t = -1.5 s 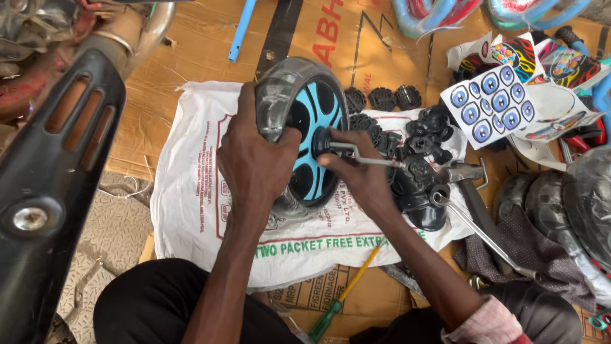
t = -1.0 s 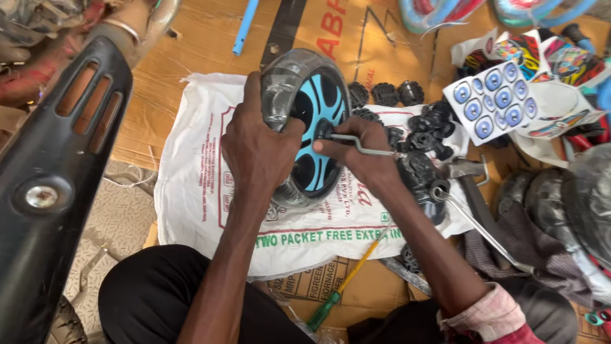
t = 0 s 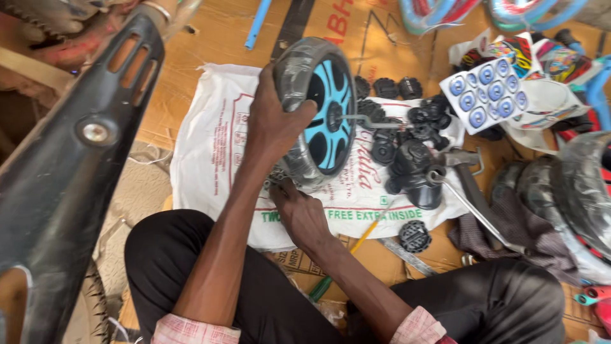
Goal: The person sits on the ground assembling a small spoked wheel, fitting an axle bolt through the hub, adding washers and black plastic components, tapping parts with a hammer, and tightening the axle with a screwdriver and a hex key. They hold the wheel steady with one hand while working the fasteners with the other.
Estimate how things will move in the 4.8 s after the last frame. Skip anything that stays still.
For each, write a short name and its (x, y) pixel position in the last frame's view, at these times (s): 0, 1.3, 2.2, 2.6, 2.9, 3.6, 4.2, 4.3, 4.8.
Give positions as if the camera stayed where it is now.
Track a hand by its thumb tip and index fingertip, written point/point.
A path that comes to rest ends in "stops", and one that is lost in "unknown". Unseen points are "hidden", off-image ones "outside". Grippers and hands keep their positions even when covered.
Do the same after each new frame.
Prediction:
black wheel with blue spokes: (317, 113) (316, 81) (311, 90) (303, 84) (300, 80) (292, 74) (293, 77) (293, 79) (309, 57)
bent metal crank axle: (369, 121) (367, 94) (359, 100) (350, 95) (349, 91) (341, 85) (341, 85) (343, 87) (368, 107)
round black hub bushing: (334, 117) (334, 87) (328, 93) (320, 88) (318, 85) (312, 79) (313, 82) (312, 84) hidden
black plastic spacer sleeve: hidden hidden hidden (377, 128) (402, 116) (377, 100) (352, 96) (351, 100) (342, 108)
left hand: (310, 106)/(275, 63) (308, 74)/(281, 41) (301, 78)/(272, 44) (295, 76)/(268, 44) (292, 71)/(265, 39) (285, 65)/(255, 27) (287, 69)/(258, 39) (285, 70)/(254, 36) (315, 102)/(272, 50)
right hand: (286, 206)/(276, 190) (335, 98)/(337, 94) (401, 127)/(403, 109) (379, 136)/(372, 117) (417, 115)/(411, 95) (363, 108)/(376, 79) (341, 96)/(345, 99) (338, 94)/(338, 113) (354, 91)/(333, 104)

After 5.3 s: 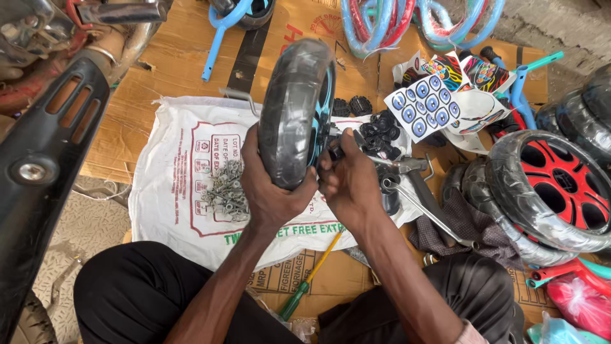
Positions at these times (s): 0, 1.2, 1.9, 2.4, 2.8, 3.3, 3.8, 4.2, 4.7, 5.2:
black wheel with blue spokes: (297, 115) (291, 156) (292, 149) (285, 146) (291, 161) (336, 159) (305, 95) (245, 108) (259, 124) (271, 140)
bent metal crank axle: (243, 97) (332, 192) (325, 179) (319, 175) (328, 191) (325, 124) (354, 103) (298, 102) (319, 126) (327, 137)
round black hub bushing: hidden (307, 168) (306, 159) (299, 155) (306, 172) (335, 147) hidden hidden hidden hidden
black plastic spacer sleeve: (335, 148) (332, 183) (327, 172) (313, 165) (318, 180) (353, 150) hidden hidden hidden hidden
round black hub bushing: hidden hidden hidden hidden hidden hidden hidden hidden (344, 160) (379, 135)
left hand: (314, 171)/(262, 123) (277, 159)/(274, 114) (274, 143)/(280, 107) (267, 140)/(272, 104) (274, 157)/(278, 119) (277, 123)/(296, 119) (259, 98)/(289, 93) (223, 112)/(248, 108) (232, 109)/(252, 106) (242, 136)/(258, 130)
right hand: (352, 133)/(335, 150) (334, 193)/(342, 177) (311, 178)/(326, 163) (304, 172)/(321, 156) (300, 181)/(329, 168) (428, 156)/(391, 148) (269, 170)/(325, 119) (311, 181)/(308, 177) (339, 159)/(347, 140) (391, 132)/(378, 125)

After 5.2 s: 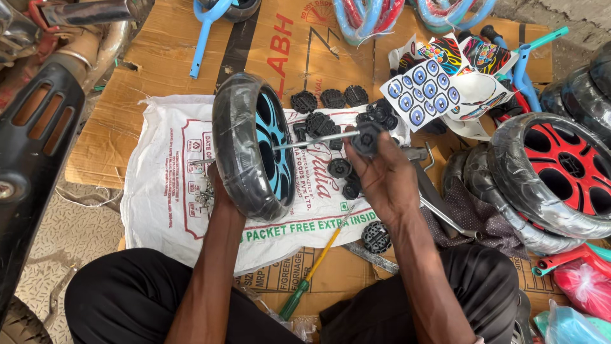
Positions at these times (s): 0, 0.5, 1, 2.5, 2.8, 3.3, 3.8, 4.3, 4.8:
black wheel with blue spokes: (254, 147) (253, 148) (249, 151) (244, 155) (243, 153) (242, 150) stops
bent metal crank axle: (315, 140) (313, 139) (307, 138) (298, 138) (296, 138) (295, 133) (292, 132) stops
round black hub bushing: (367, 140) (355, 124) (347, 122) (330, 120) (327, 119) (325, 112) (321, 111) (321, 111) (318, 117)
left hand: (222, 144)/(240, 137) (228, 143)/(240, 144) (226, 148)/(240, 148) (225, 147)/(239, 146) (222, 146)/(237, 144) (220, 143)/(234, 141) (215, 144)/(229, 140) (213, 142)/(227, 139) (215, 138)/(229, 134)
right hand: (380, 136)/(366, 129) (345, 134)/(349, 116) (335, 127)/(341, 113) (314, 122)/(318, 114) (315, 119)/(319, 109) (307, 111)/(316, 102) (301, 114)/(318, 100) (299, 115)/(310, 96) (303, 118)/(308, 106)

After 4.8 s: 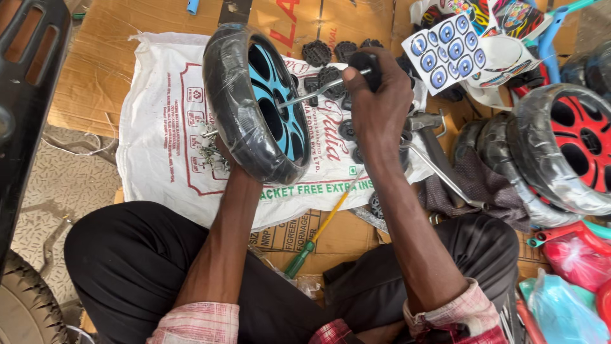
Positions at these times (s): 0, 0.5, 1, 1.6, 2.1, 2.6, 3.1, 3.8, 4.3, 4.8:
black wheel with blue spokes: (257, 104) (261, 101) (261, 102) (267, 92) (279, 83) (286, 79) (285, 72) stops
bent metal crank axle: (318, 92) (318, 86) (317, 87) (334, 83) (349, 76) (358, 67) (355, 59) (356, 54) stops
round black hub bushing: (365, 72) (365, 64) (360, 62) (389, 61) (408, 58) (410, 52) (405, 41) stops
left hand: (227, 90)/(245, 86) (228, 90)/(245, 85) (228, 94)/(245, 89) (237, 74)/(258, 72) (255, 72)/(275, 73) (300, 47)/(263, 11) (298, 41)/outside (297, 40)/outside (297, 41)/outside (299, 38)/outside
right hand: (345, 72)/(353, 56) (351, 59)/(362, 35) (358, 60)/(361, 43) (383, 81)/(397, 42) (408, 89)/(401, 37) (406, 76)/(397, 24) (403, 56)/(391, 28) (410, 65)/(396, 22) (407, 66)/(392, 21) (402, 63)/(393, 25)

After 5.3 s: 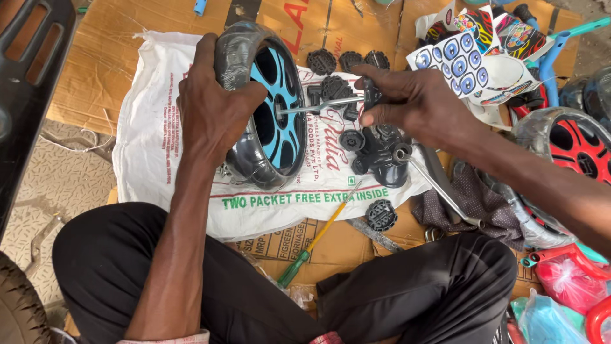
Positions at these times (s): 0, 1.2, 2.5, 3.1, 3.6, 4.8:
black wheel with blue spokes: (261, 105) (252, 117) stops
bent metal crank axle: (322, 106) (386, 116) hidden hidden hidden (346, 141)
round black hub bushing: (370, 97) (401, 111) (382, 122) (375, 121) (371, 122) (335, 140)
silver ring wrench: (438, 188) (438, 188) (402, 143) (371, 157) (421, 165) (363, 181)
left hand: (255, 92)/(228, 53) (399, 131)/(409, 93) (383, 137)/(393, 102) (379, 140)/(384, 98) (372, 143)/(376, 103) (324, 117)/(319, 83)
right hand: (367, 123)/(358, 76) (398, 133)/(434, 71) (413, 174)/(396, 165) (388, 179)/(368, 180) (428, 192)/(401, 185) (373, 191)/(375, 184)

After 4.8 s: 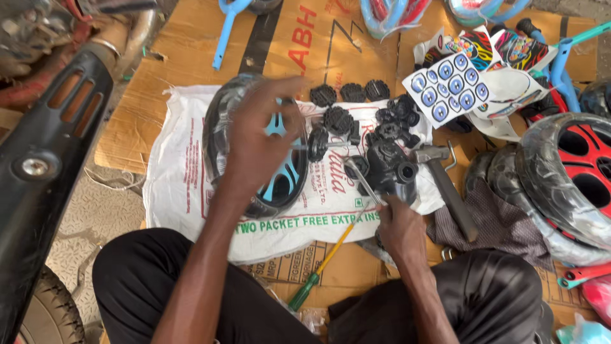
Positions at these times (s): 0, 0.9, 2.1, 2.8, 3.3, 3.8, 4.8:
black wheel with blue spokes: (256, 145) (273, 141) (285, 115) (276, 112) (273, 114) (274, 112) (273, 109)
bent metal crank axle: (329, 144) (274, 151) (315, 128) (310, 120) (315, 114) (316, 108) (321, 105)
round black hub bushing: (318, 144) (296, 155) (280, 132) (279, 126) (281, 122) (283, 116) (286, 115)
silver ring wrench: (370, 193) (357, 204) stops
left hand: (303, 122)/(295, 89) (250, 129)/(234, 107) (257, 116)/(243, 89) (251, 104)/(240, 87) (252, 101)/(240, 86) (255, 98)/(242, 84) (257, 94)/(243, 80)
right hand: (380, 203)/(383, 196) (302, 174)/(299, 144) (265, 226)/(243, 201) (284, 201)/(287, 189) (353, 110)/(355, 102) (347, 94)/(350, 103) (309, 110)/(306, 106)

